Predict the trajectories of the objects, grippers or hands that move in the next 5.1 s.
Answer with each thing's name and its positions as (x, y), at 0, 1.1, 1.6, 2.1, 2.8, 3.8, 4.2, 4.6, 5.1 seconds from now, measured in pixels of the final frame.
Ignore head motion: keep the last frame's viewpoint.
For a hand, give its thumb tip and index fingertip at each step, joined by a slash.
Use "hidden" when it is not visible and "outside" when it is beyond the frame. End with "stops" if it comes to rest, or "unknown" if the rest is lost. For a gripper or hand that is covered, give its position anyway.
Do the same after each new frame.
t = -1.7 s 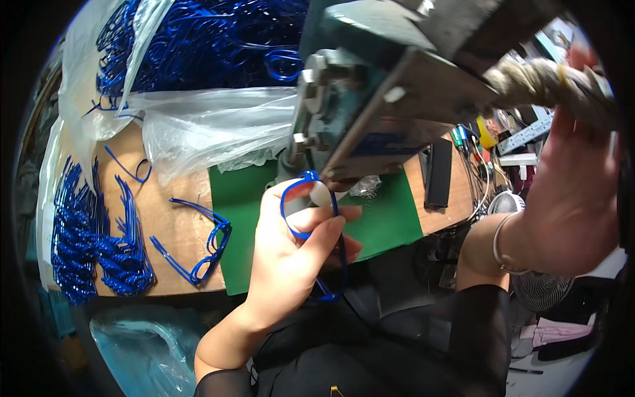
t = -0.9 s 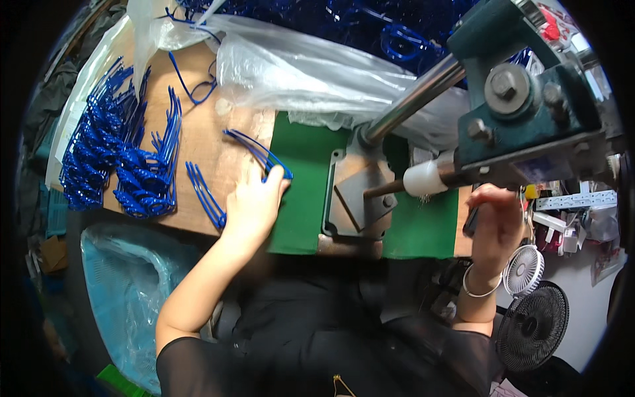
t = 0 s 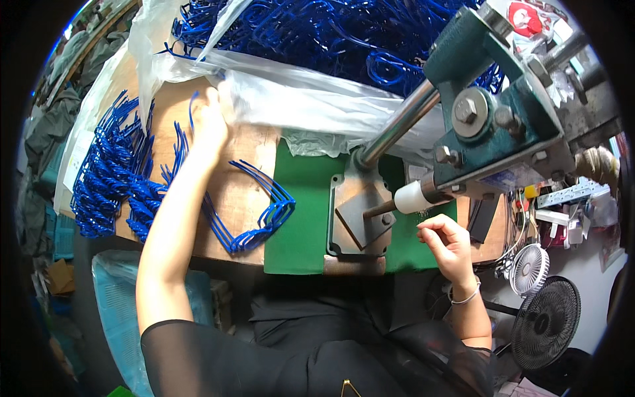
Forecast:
blue eyeglass frame: (196, 114) (359, 196) (379, 219) (370, 214) (374, 213) (422, 152) (412, 155) (385, 212) (400, 222)
cloth-wrapped press lever: (598, 164) (598, 164) hidden hidden hidden (572, 261) (615, 175) hidden hidden
left hand: (220, 105)/(216, 91) (353, 243)/(307, 180) (383, 277)/(371, 213) (379, 279)/(370, 211) (381, 281)/(376, 210) (431, 214)/(425, 162) (420, 220)/(406, 153) (380, 281)/(362, 208) (382, 261)/(363, 216)
right hand: (422, 233)/(420, 229) (418, 235)/(422, 234) (387, 274)/(396, 268) (385, 279)/(393, 268) (392, 278)/(395, 265) unknown

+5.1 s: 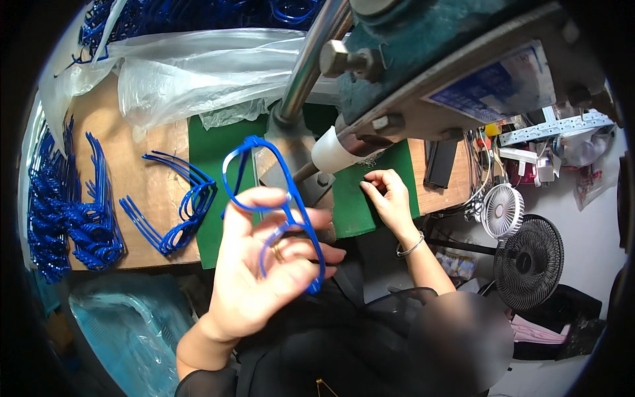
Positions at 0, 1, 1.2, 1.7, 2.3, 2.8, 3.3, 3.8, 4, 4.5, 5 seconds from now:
blue eyeglass frame: (278, 210) (316, 266) (316, 266) (316, 271) (321, 273) (310, 252) (332, 201) (340, 202) (332, 205) (316, 206) (246, 199)
cloth-wrapped press lever: hidden hidden hidden hidden hidden hidden hidden (610, 197) (593, 212) (592, 84) (592, 84)
left hand: (304, 249)/(277, 189) (331, 290)/(329, 245) (330, 292)/(330, 246) (332, 295)/(331, 249) (335, 300)/(334, 254) (333, 259)/(317, 197) (354, 181)/(336, 142) (366, 183)/(332, 134) (356, 179)/(321, 133) (340, 182)/(324, 142) (260, 197)/(249, 173)
right hand: (365, 183)/(370, 181) (335, 252)/(337, 244) (335, 252)/(338, 244) (334, 249)/(337, 245) (339, 254)/(340, 249) (357, 210)/(358, 200) (584, 160)/(575, 149) (570, 363)/(584, 304) outside/(564, 343) (367, 187)/(372, 169) (368, 192)/(372, 174)

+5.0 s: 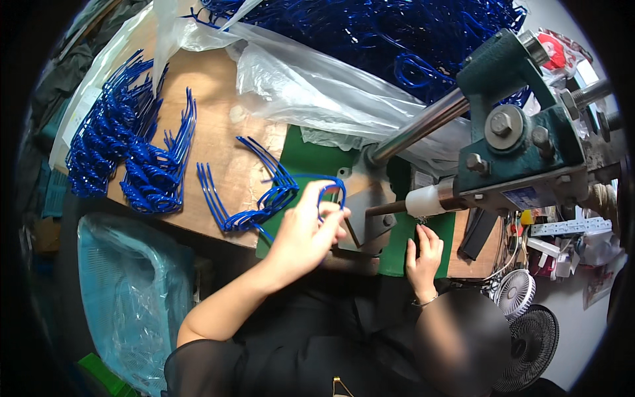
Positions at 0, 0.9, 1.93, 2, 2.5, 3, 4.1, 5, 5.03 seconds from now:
blue eyeglass frame: (417, 71) (452, 59) (264, 167) (276, 154) (312, 171) (352, 201) (376, 214) (413, 154) (414, 155)
cloth-wrapped press lever: (607, 198) (607, 198) (607, 198) (607, 198) (607, 198) hidden hidden (588, 271) (582, 271)
left hand: (340, 213)/(335, 191) (452, 93)/(445, 83) (237, 126)/(235, 125) (243, 151)/(243, 165) (353, 217)/(296, 152) (380, 271)/(365, 195) (380, 283)/(384, 210) (442, 218)/(435, 163) (442, 217)/(434, 164)
right hand: (412, 241)/(420, 227) (414, 240)/(420, 229) (419, 246)/(428, 231) (428, 239)/(438, 227) (409, 233)/(412, 233) (409, 228)/(412, 230) (382, 288)/(390, 272) unknown

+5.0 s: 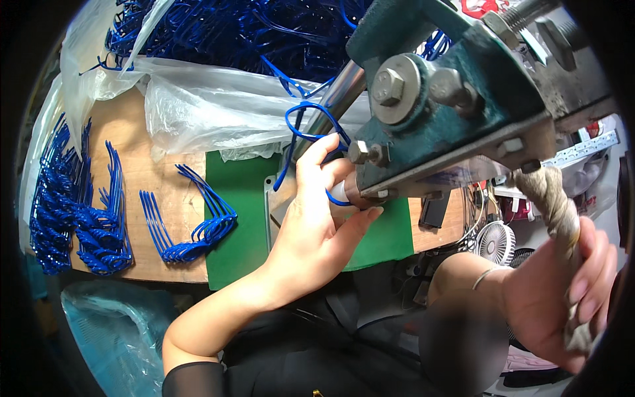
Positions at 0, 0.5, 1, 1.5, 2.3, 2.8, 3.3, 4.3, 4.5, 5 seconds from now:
blue eyeglass frame: (327, 149) (320, 147) (263, 222) (291, 271) (312, 292) (314, 293) (319, 297) (339, 244) (339, 246) (324, 243)
cloth-wrapped press lever: (564, 228) hidden hidden hidden hidden hidden hidden hidden (557, 218) (588, 148)
left hand: (373, 211)/(348, 154) (359, 217)/(331, 153) (311, 285)/(255, 207) (282, 248)/(294, 261) (327, 313)/(329, 273) (331, 316)/(332, 275) (333, 319)/(334, 280) (359, 223)/(342, 188) (362, 226)/(336, 182) (346, 229)/(321, 186)

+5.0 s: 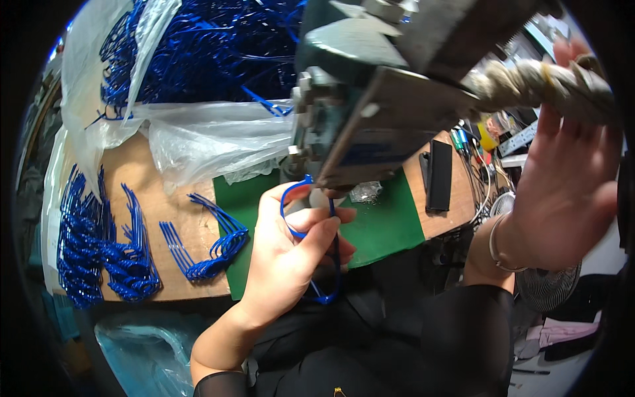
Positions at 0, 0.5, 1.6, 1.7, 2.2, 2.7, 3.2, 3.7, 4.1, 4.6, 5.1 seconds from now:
blue eyeglass frame: (316, 238) (273, 246) hidden hidden hidden hidden hidden hidden hidden hidden hidden
blue eyeglass frame: (270, 104) (270, 104) (270, 104) (270, 104) (262, 79) (206, 265) (207, 216) (251, 214) (280, 226) (288, 228) (293, 230)
small stack of blue eyeglass frames: (220, 256) (220, 256) (128, 247) (126, 241) (123, 236) stops
cloth-wrapped press lever: (551, 87) (538, 78) (538, 78) (538, 78) (538, 78) (538, 78) (538, 78) hidden hidden hidden hidden
left hand: (331, 223)/(307, 190) (291, 254)/(279, 226) (120, 237)/(123, 228) (128, 236)/(131, 221) (231, 104)/(245, 85) (168, 235)/(168, 234) (208, 262)/(199, 234) (297, 266)/(235, 210) (317, 281)/(281, 221) (323, 285)/(288, 223) (328, 289)/(293, 226)
right hand: (607, 201)/(592, 118) (367, 229)/(367, 210) (369, 225)/(370, 213) (370, 225)/(372, 214) (370, 225)/(371, 214) (367, 228)/(368, 209) (370, 219)/(373, 216) (371, 213)/(373, 214) (321, 276)/(324, 267) (326, 284)/(326, 271) (329, 283)/(332, 272)

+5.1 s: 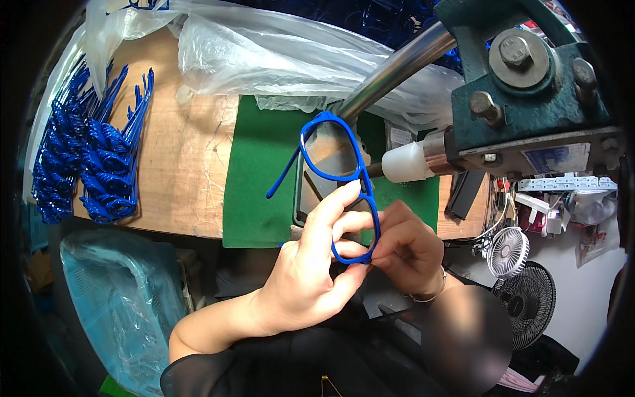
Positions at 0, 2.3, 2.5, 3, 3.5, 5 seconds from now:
blue eyeglass frame: (343, 187) (288, 166) (302, 169) (314, 240) (343, 250) (347, 271)
left hand: (355, 268)/(347, 182) (353, 241)/(304, 141) (351, 240)/(311, 152) (333, 207)/(337, 211) (354, 273)/(366, 232) (355, 298)/(362, 256)
right hand: (361, 263)/(372, 252) (399, 204)/(403, 188) (403, 199)/(405, 195) (392, 201)/(395, 199) (393, 206)/(397, 206) (365, 262)/(368, 242)

